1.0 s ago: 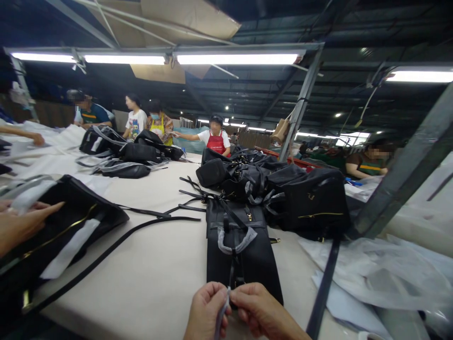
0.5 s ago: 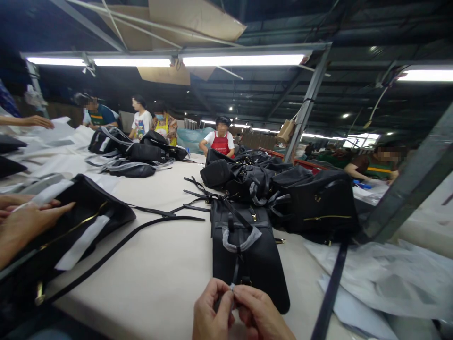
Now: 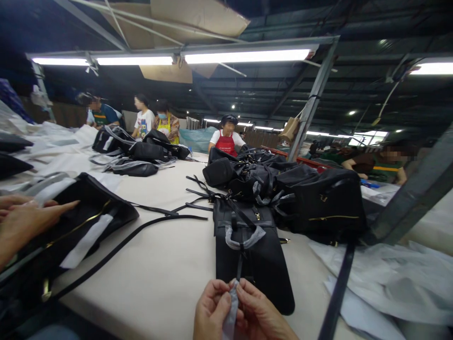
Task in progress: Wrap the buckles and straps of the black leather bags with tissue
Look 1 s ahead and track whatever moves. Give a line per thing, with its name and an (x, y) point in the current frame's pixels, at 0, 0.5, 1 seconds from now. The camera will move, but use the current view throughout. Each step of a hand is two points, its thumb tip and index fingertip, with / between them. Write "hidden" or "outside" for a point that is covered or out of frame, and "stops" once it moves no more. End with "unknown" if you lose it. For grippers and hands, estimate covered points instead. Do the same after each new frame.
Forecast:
left hand: (231, 292)/(228, 294) (231, 291)/(229, 276) (231, 289)/(225, 283)

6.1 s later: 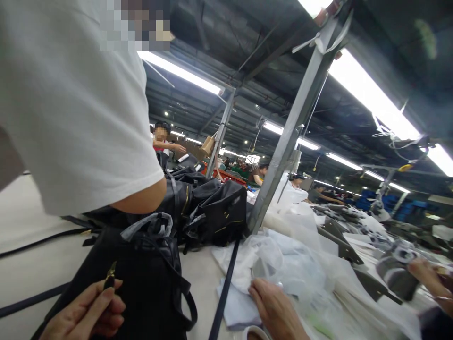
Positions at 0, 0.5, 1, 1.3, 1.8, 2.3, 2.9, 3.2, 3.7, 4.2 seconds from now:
black leather backpack: hidden hidden (124, 286) (123, 307) (122, 301) (99, 311) (94, 326) (87, 328) (87, 324) (87, 322)
small white tissue piece: hidden hidden (248, 255) (194, 318) outside outside outside outside (59, 330) (68, 319)

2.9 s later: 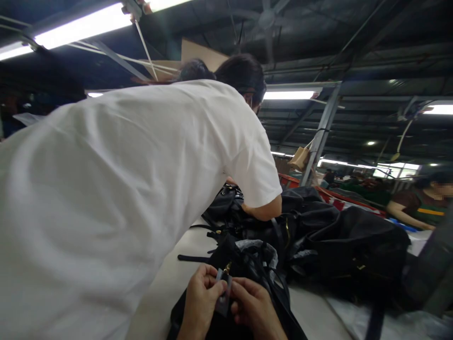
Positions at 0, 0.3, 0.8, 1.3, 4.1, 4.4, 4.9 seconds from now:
small white tissue piece: (223, 292) (222, 295) (222, 277) (225, 273) (224, 292) (225, 288) (221, 295)
left hand: (224, 282)/(219, 278) (224, 279)/(222, 283) (220, 267)/(221, 282) (223, 273)/(227, 286) (231, 275)/(230, 291) (230, 279)/(230, 294) (228, 278)/(225, 295)
right hand: (227, 281)/(225, 287) (226, 274)/(223, 289) (227, 267)/(225, 284) (224, 265)/(227, 286) (249, 305)/(254, 318) (231, 277)/(237, 288) (229, 283)/(229, 294)

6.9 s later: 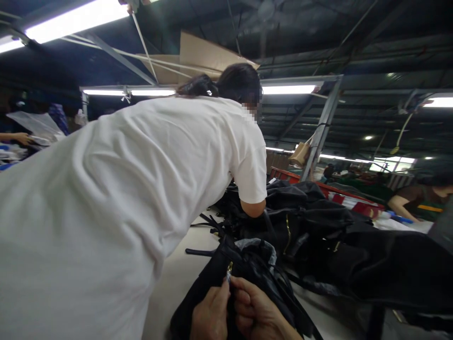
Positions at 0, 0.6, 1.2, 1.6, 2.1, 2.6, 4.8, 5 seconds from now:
black leather backpack: (237, 289) (234, 291) (237, 296) (236, 295) (237, 295) (236, 293) (234, 301) (234, 301)
small white tissue piece: (227, 281) (226, 281) (228, 302) (221, 298) (226, 284) (223, 289) (225, 286) (228, 288)
left hand: (225, 300)/(233, 284) (221, 302)/(230, 289) (214, 281)/(222, 296) (228, 281)/(230, 302) (228, 288)/(235, 305) (226, 282)/(235, 303) (233, 295)/(232, 312) (232, 298)/(234, 312)
right hand: (230, 278)/(243, 292) (230, 269)/(237, 292) (225, 272)/(234, 291) (227, 272)/(233, 294) (227, 288)/(230, 297) (225, 290)/(226, 297) unknown

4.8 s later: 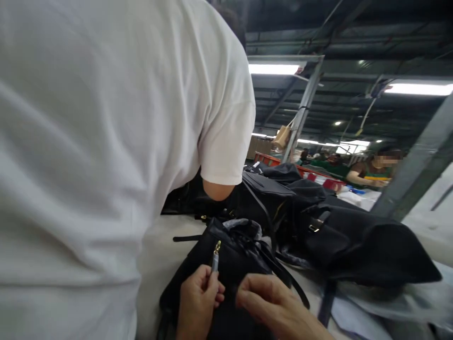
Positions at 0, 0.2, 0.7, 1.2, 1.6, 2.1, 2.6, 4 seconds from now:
black leather backpack: (223, 276) (223, 276) (223, 278) (222, 278) (222, 278) (223, 277) (221, 281) (225, 285)
small white tissue piece: (214, 264) (217, 266) (218, 266) (214, 271) (215, 273) (215, 275) (212, 277) (212, 279)
left hand: (222, 271)/(222, 286) (221, 273)/(223, 286) (217, 269)/(221, 286) (215, 266)/(213, 281) (217, 268)/(211, 277) (201, 270)/(209, 284) (208, 278)/(206, 291) (203, 277)/(205, 296)

